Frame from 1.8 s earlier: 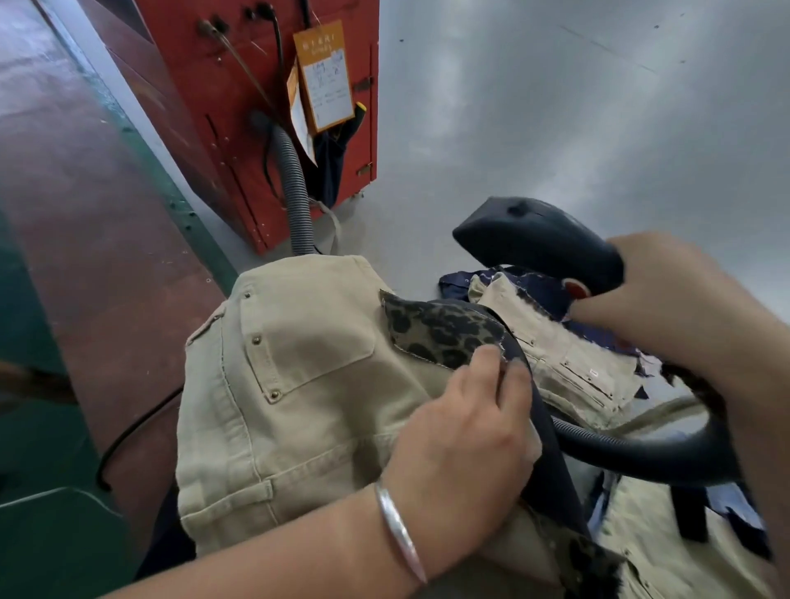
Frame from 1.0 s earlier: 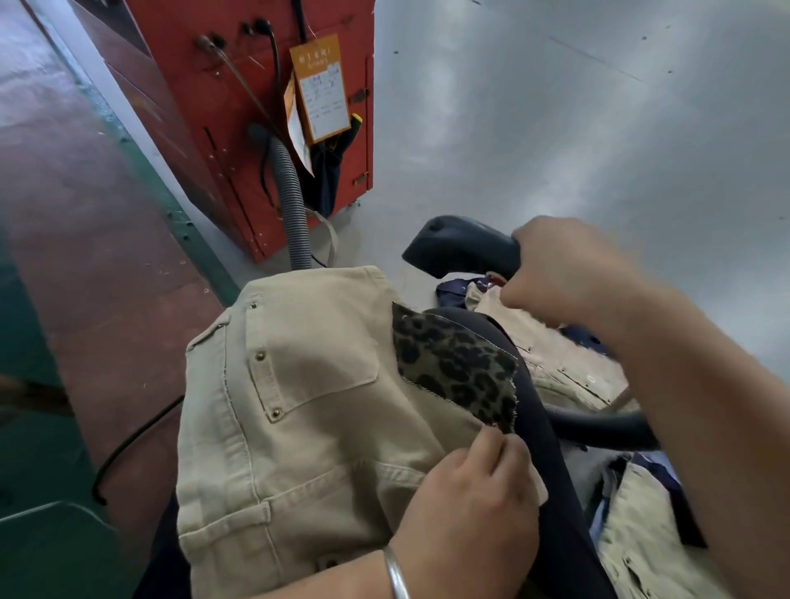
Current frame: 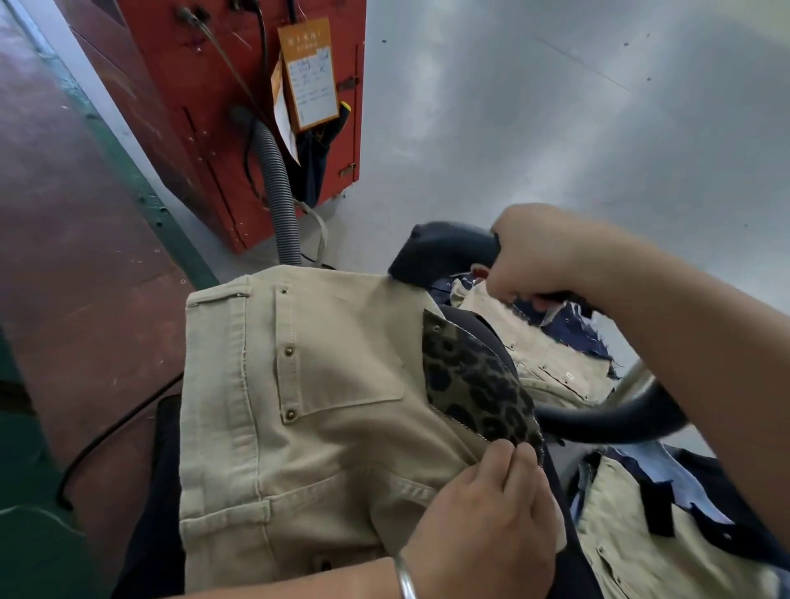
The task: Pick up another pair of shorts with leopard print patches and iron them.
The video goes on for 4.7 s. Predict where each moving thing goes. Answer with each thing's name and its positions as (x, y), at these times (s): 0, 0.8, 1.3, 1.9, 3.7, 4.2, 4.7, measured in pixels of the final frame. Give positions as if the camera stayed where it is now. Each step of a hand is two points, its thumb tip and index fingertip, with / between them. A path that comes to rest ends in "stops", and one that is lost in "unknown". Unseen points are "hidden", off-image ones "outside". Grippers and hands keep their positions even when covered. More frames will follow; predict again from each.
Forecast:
beige shorts with leopard print patches: (358, 451) (386, 457) (378, 458) (377, 454) hidden (443, 462) (453, 448)
black handheld steamer with hose: (463, 251) (583, 367) (586, 242) (532, 299) hidden (667, 275) (682, 388)
left hand: (520, 469)/(519, 485) (510, 549)/(499, 494) (534, 531)/(507, 491) (530, 569)/(505, 490) unknown
right hand: (506, 281)/(509, 281) (617, 451)/(628, 434) (610, 313)/(620, 310) (573, 363)/(568, 347) unknown

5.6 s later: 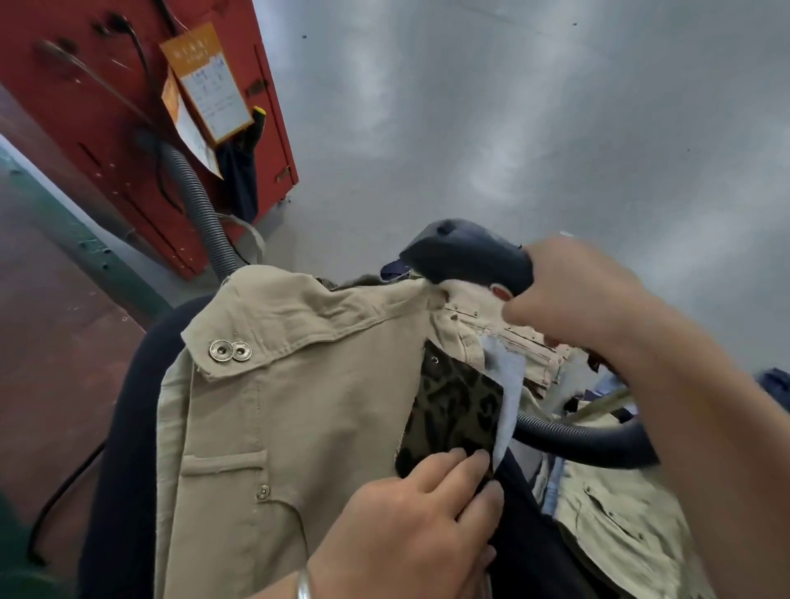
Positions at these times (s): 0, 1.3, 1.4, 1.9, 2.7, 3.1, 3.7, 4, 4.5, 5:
beige shorts with leopard print patches: (339, 438) (334, 438) (333, 439) (335, 442) (324, 387) (263, 426) (268, 412) (298, 397) (295, 394) (303, 394)
black handheld steamer with hose: (479, 256) (557, 271) (528, 350) (467, 276) (511, 271) (454, 307) (463, 280) (513, 266) (490, 287) (368, 248)
left hand: (492, 575)/(493, 522) (446, 540)/(442, 538) (445, 532)/(441, 536) (421, 549)/(439, 555) (194, 257)/(170, 262) (162, 397)/(43, 345) (448, 409)/(451, 405) (504, 440)/(493, 448) (494, 418)/(453, 331) (478, 455)/(432, 398)
right hand: (509, 305)/(510, 296) (619, 360)/(622, 341) (595, 431)/(592, 418) (499, 327)/(504, 319) (530, 353)/(551, 341) (492, 379)/(503, 369) (488, 364)/(475, 315) (537, 359)/(556, 340) (528, 362)/(493, 316) (410, 267)/(415, 263)

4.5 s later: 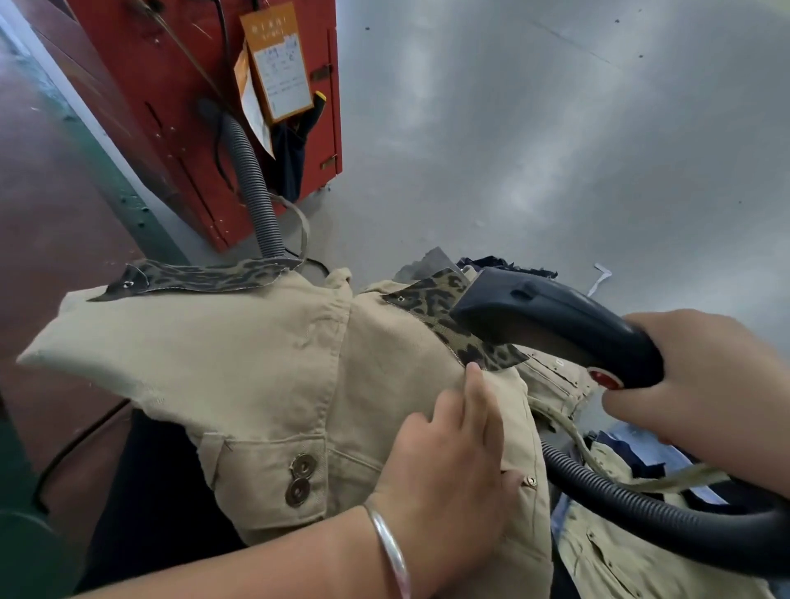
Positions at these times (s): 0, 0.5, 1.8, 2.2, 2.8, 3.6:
black handheld steamer with hose: (562, 324) (426, 256) (545, 306) (454, 258) (479, 333) (518, 356)
left hand: (536, 458)/(505, 359) (509, 492)/(463, 421) (503, 471)/(463, 402) (505, 466)/(465, 407) (493, 470)/(470, 432) (495, 473)/(475, 424)
right hand: (592, 410)/(561, 355) (466, 284)/(472, 281) (582, 372)/(587, 357) (484, 305)/(487, 293) (521, 381)/(526, 366) (556, 410)/(567, 399)

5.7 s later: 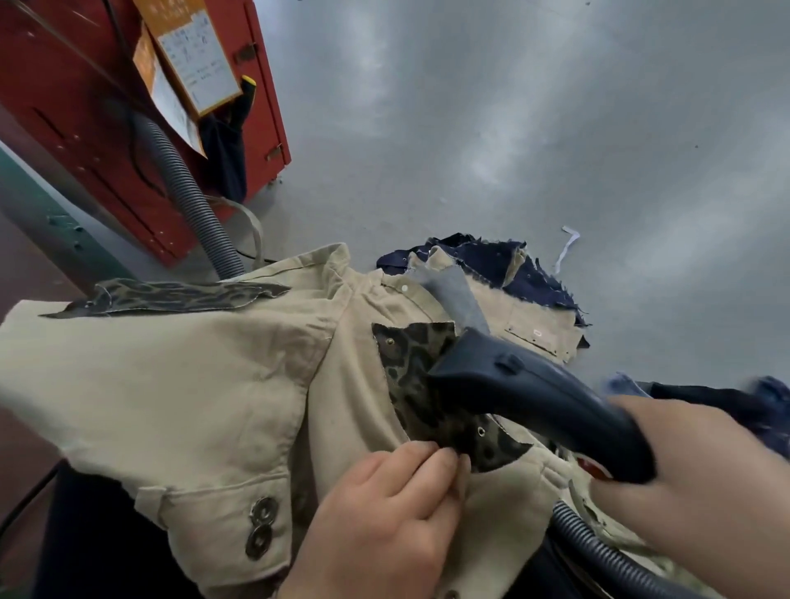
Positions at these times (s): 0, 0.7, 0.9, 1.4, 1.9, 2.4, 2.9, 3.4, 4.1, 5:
beige shorts with leopard print patches: (309, 408) (309, 417) (330, 427) (332, 428) (336, 425) (341, 441) (350, 446) (368, 444) (386, 443) (416, 452)
black handheld steamer with hose: (546, 398) (525, 360) (513, 372) (486, 245) (461, 305) (517, 270) (471, 257) (541, 319) (383, 245) (467, 326)
left hand: (454, 464)/(467, 476) (460, 496)/(478, 519) (472, 510)/(488, 549) (462, 558)/outside outside/(444, 511) (501, 598)/(478, 552) (528, 570)/(498, 556) (339, 445)/(323, 443) outside/(488, 526) (472, 484)/(451, 425)
right hand: (577, 494)/(566, 464) (569, 437)/(583, 425) (554, 428)/(557, 416) (528, 300)/(525, 290) (502, 359)/(502, 346) (547, 356)/(564, 350) (500, 307)/(501, 302) (582, 431)/(545, 362) (428, 277)/(429, 271) (519, 392)/(524, 374)

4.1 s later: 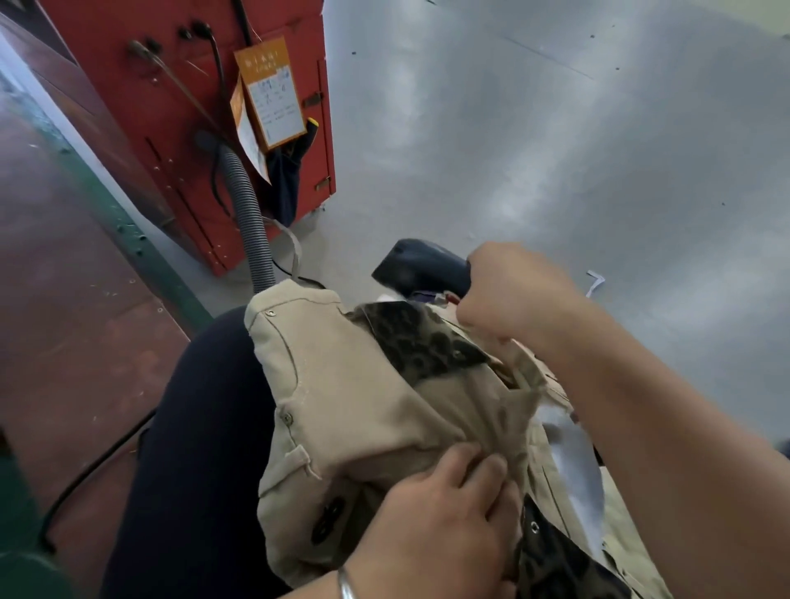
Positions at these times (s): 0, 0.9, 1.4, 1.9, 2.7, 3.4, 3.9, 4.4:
beige shorts with leopard print patches: (426, 445) (452, 456) (444, 456) (443, 448) (438, 456) (442, 459) (456, 463) (452, 461)
black handheld steamer with hose: (434, 269) (508, 343) (412, 291) (588, 285) (453, 266) (468, 342) (623, 351) (530, 355)
left hand: outside/(517, 531) (505, 488)/(485, 436) (498, 505)/(492, 466) (495, 516)/(499, 493) (472, 523)/(493, 496) (461, 525)/(472, 478) (497, 486)/(484, 416) (502, 498)/(465, 428)
right hand: (471, 300)/(473, 295) (553, 405)/(558, 389) (447, 316)/(447, 308) (604, 370)/(622, 353) (483, 305)/(489, 298) (514, 379)/(514, 362) (637, 443)/(626, 407) (556, 408)/(562, 402)

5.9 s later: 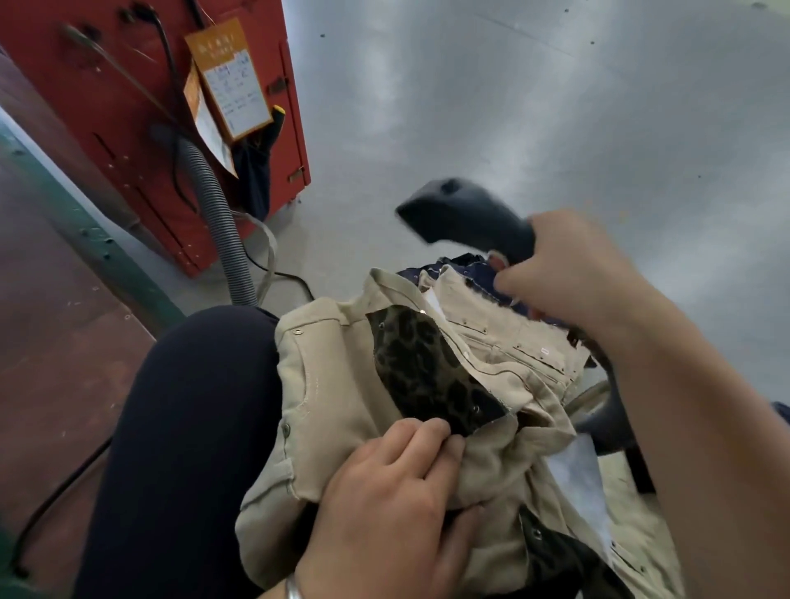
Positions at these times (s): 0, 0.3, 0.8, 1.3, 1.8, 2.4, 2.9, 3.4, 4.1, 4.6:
black handheld steamer with hose: (479, 220) (550, 243) (449, 308) (562, 320) (474, 290) (559, 368) (464, 302) (503, 202) (610, 255) (597, 256)
left hand: (486, 525)/(462, 456) (487, 522)/(465, 454) (480, 523)/(461, 456) (484, 523)/(462, 460) (482, 526)/(462, 459) (475, 522)/(459, 458) (479, 520)/(457, 456) (480, 525)/(459, 459) (535, 509)/(532, 395) (371, 326)/(374, 302)
right hand: (490, 270)/(500, 264) (573, 329)/(575, 313) (482, 356)/(488, 348) (591, 398)/(584, 377) (523, 347)/(522, 337) (615, 440)/(590, 411) (509, 348)/(506, 333) (536, 270)/(537, 256) (618, 349)/(613, 318) (605, 357)/(610, 341)

